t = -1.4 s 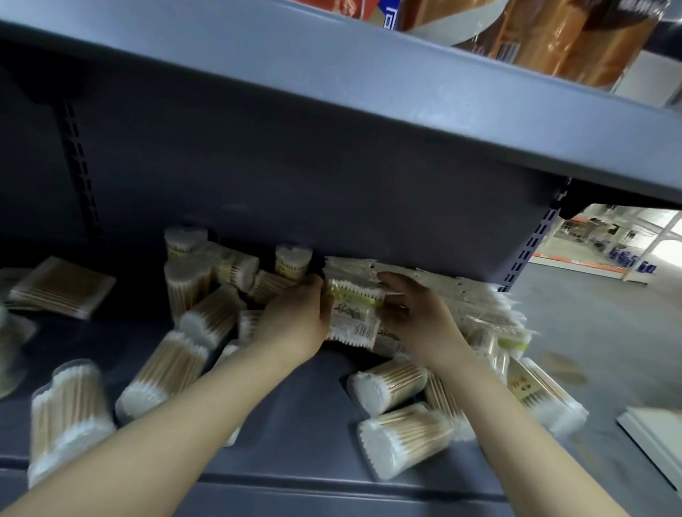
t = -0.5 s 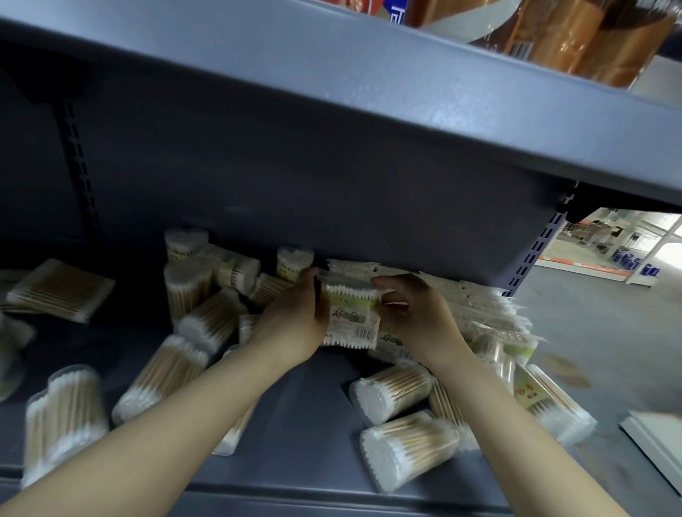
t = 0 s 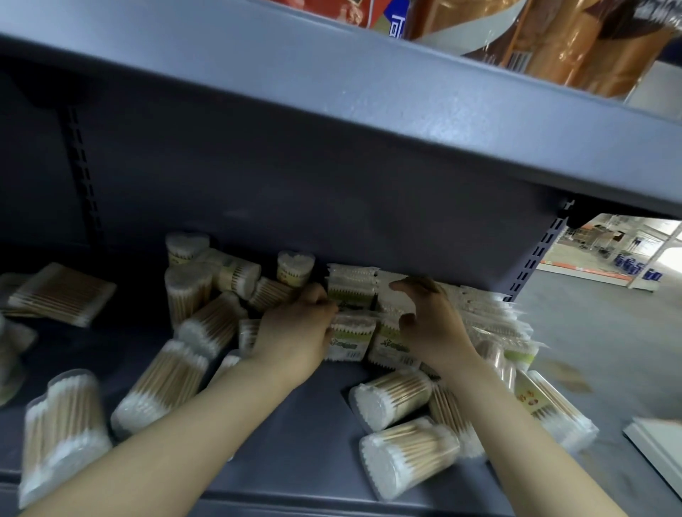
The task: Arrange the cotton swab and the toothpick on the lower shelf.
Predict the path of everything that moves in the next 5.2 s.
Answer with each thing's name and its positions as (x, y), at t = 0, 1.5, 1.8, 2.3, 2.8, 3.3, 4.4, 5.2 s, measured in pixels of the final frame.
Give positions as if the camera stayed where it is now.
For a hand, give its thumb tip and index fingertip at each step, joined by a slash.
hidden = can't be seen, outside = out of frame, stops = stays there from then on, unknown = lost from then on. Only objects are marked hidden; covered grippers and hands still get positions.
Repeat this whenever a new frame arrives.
flat bag of cotton swabs with green label: (347, 336) (356, 318) (357, 317) (341, 312) stops
flat bag of cotton swabs with green label: (64, 295) (64, 295) (64, 295) (64, 295) (64, 295) (64, 295) (71, 307) (84, 306)
left hand: (330, 339)/(330, 322) (339, 315)/(353, 277) (336, 339)/(331, 278) (252, 356)/(252, 323) (100, 330)/(95, 337) (5, 353)/outside outside outside
right hand: (407, 310)/(390, 273) (388, 335)/(389, 283) (390, 325)/(380, 275) (337, 310)/(322, 281) (237, 298)/(227, 291) (126, 279)/(107, 259) (56, 278)/(52, 276) (60, 318)/(74, 287)

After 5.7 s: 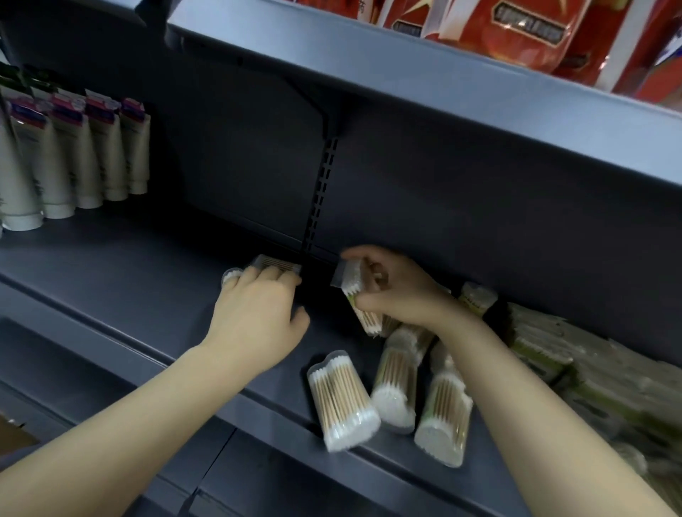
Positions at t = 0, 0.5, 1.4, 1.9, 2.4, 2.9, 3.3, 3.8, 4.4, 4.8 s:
flat bag of cotton swabs with green label: (361, 295) (459, 344) (598, 396) (618, 412) (634, 388) (589, 371) (583, 375) (556, 403) (556, 411) (548, 396)
left hand: (309, 293)/(305, 261) (391, 324)/(392, 287) (528, 375)/(514, 355) (561, 395)/(562, 372) (590, 387)/(568, 376) (557, 366)/(546, 370) (548, 364)/(545, 363) (531, 383)/(541, 359) (503, 426)/(536, 399) (482, 400)/(521, 370)
right hand: (351, 297)/(337, 250) (455, 344)/(437, 315) (594, 393)/(620, 377) (638, 432)/(659, 404) (662, 379)/outside (618, 356)/(607, 337) (612, 360)/(602, 346) (583, 395)/(574, 381) (641, 403)/(613, 380) (634, 385)/(611, 364)

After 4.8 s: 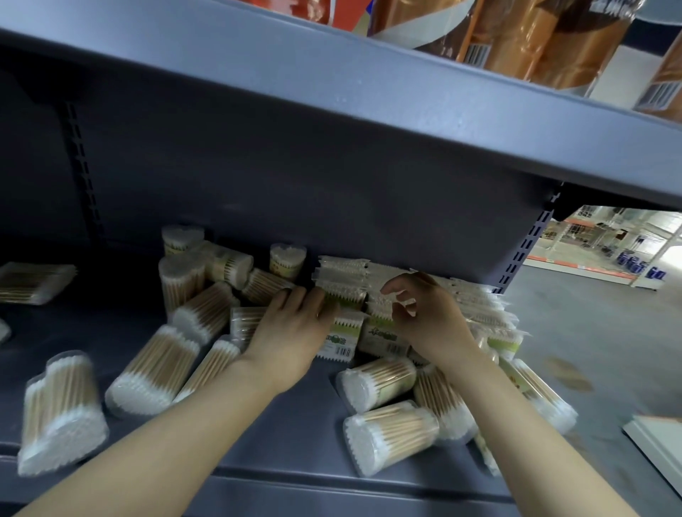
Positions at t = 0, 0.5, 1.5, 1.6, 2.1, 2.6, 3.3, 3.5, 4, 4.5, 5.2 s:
flat bag of cotton swabs with green label: (338, 335) (340, 320) stops
flat bag of cotton swabs with green label: (33, 284) (33, 284) (33, 284) (33, 284) (33, 284) (33, 284) (33, 284) (33, 284) (33, 284) (28, 278) (67, 285)
left hand: (283, 357)/(317, 317) (296, 336)/(319, 305) (296, 345)/(309, 287) (285, 345)/(296, 287) (214, 333)/(214, 323) (131, 299)/(134, 295) outside outside outside outside outside
right hand: (397, 303)/(379, 290) (385, 322)/(380, 276) (396, 323)/(373, 274) (394, 319)/(371, 271) (358, 306)/(342, 287) (260, 300)/(248, 283) (113, 270)/(100, 257) (85, 269)/(75, 253) (56, 278)/(50, 255) (17, 294)/(34, 267) (50, 312)/(76, 270)

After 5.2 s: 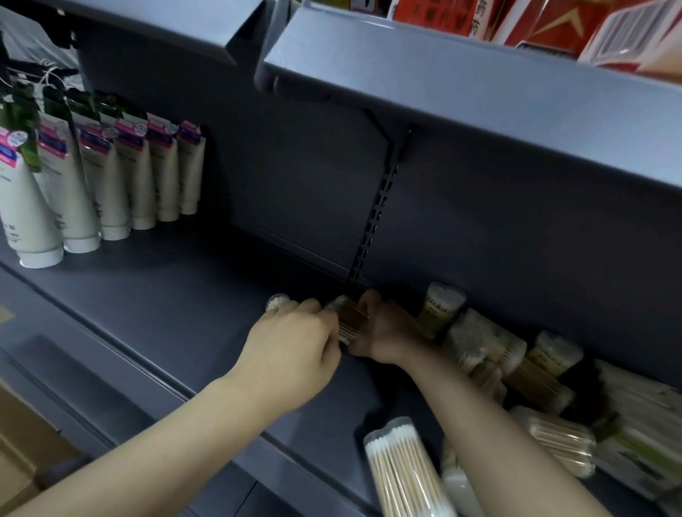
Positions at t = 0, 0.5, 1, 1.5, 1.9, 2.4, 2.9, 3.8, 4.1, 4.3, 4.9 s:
flat bag of cotton swabs with green label: (350, 320) (385, 324) (487, 385) (609, 466) (674, 505) (668, 485) (655, 476) (653, 484) (658, 507) (659, 515) (660, 497)
left hand: (340, 324)/(341, 321) (366, 344)/(365, 336) (422, 382)/(434, 338) (555, 461)/(576, 393) (619, 493)/(619, 454) (678, 475)/(670, 430) (639, 430)/(621, 391) (647, 439)/(630, 405) (647, 465)/(641, 435) (642, 476)/(636, 447) (577, 500)/(619, 469)
right hand: (344, 346)/(359, 308) (393, 357)/(398, 303) (503, 426)/(502, 351) (641, 515)/(635, 439) outside outside outside/(680, 471) outside outside outside outside

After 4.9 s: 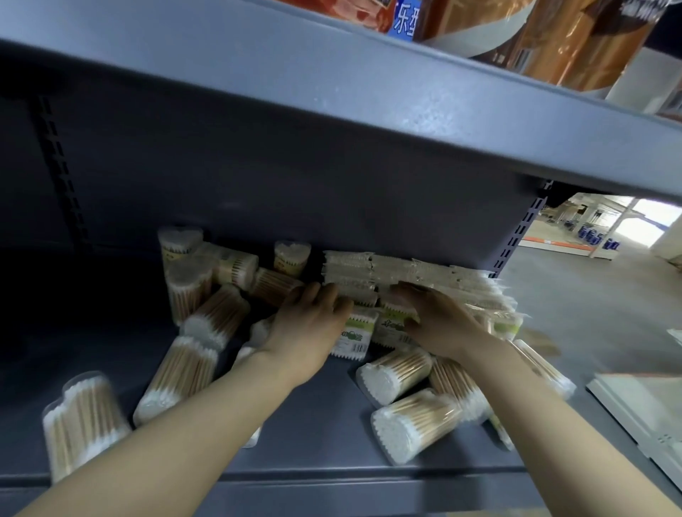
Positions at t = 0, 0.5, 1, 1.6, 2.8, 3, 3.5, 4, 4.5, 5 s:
flat bag of cotton swabs with green label: (353, 333) (356, 323) (355, 323) (349, 322) (355, 323) (357, 324) (369, 329) (411, 313) (454, 318) (452, 331)
round clear tub of cotton swabs: (483, 343) (483, 343) (483, 343) (483, 343) (473, 339) (471, 341) (473, 342) (494, 338) (512, 348) (515, 351)
left hand: (308, 364)/(328, 326) (313, 344)/(329, 318) (308, 348)/(329, 313) (298, 348)/(298, 319) (334, 322)/(349, 277) (340, 319)/(354, 277) (360, 315)/(366, 298) (401, 295)/(403, 271) (444, 300)/(445, 277) (459, 316)/(472, 295)
right hand: (408, 315)/(386, 278) (407, 314)/(381, 280) (409, 314)/(385, 282) (446, 304)/(422, 280) (456, 353)/(454, 324) (460, 355)/(462, 323) (465, 356)/(469, 325) (507, 362)/(498, 313) (518, 385)/(525, 335) (525, 386)/(530, 335)

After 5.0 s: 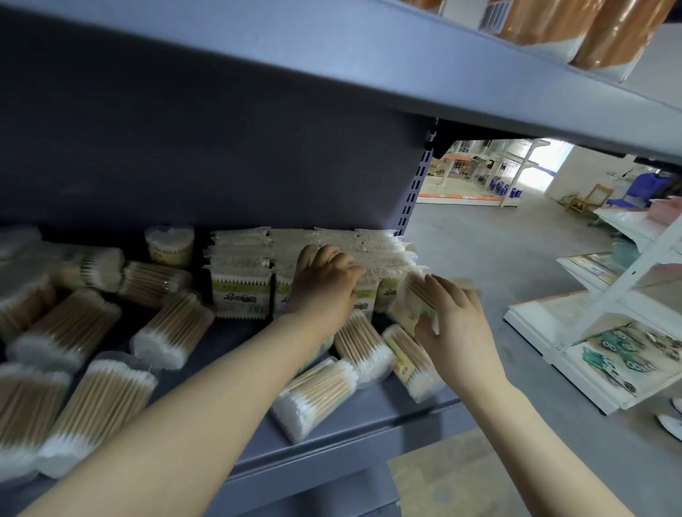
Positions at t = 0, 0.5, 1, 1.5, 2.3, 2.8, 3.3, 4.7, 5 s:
flat bag of cotton swabs with green label: (357, 294) (358, 295) (356, 296) (360, 297) (305, 297) (305, 297) hidden hidden hidden
round clear tub of cotton swabs: (416, 303) (414, 302) (412, 301) (408, 300) (372, 311) (352, 317) hidden hidden hidden
left hand: (358, 279)/(370, 255) (359, 292)/(378, 261) (345, 297)/(369, 259) (348, 289)/(360, 264) (280, 276)/(291, 260) (229, 289)/(237, 261) (120, 269)/(128, 269) (88, 250)/(95, 258) (91, 249)/(100, 255)
right hand: (423, 334)/(423, 286) (421, 328)/(414, 283) (420, 329)/(413, 282) (412, 334)/(411, 286) (376, 341)/(374, 291) (347, 316)/(343, 272) (258, 277)/(246, 247) (162, 246)/(175, 242) (155, 250)/(164, 238)

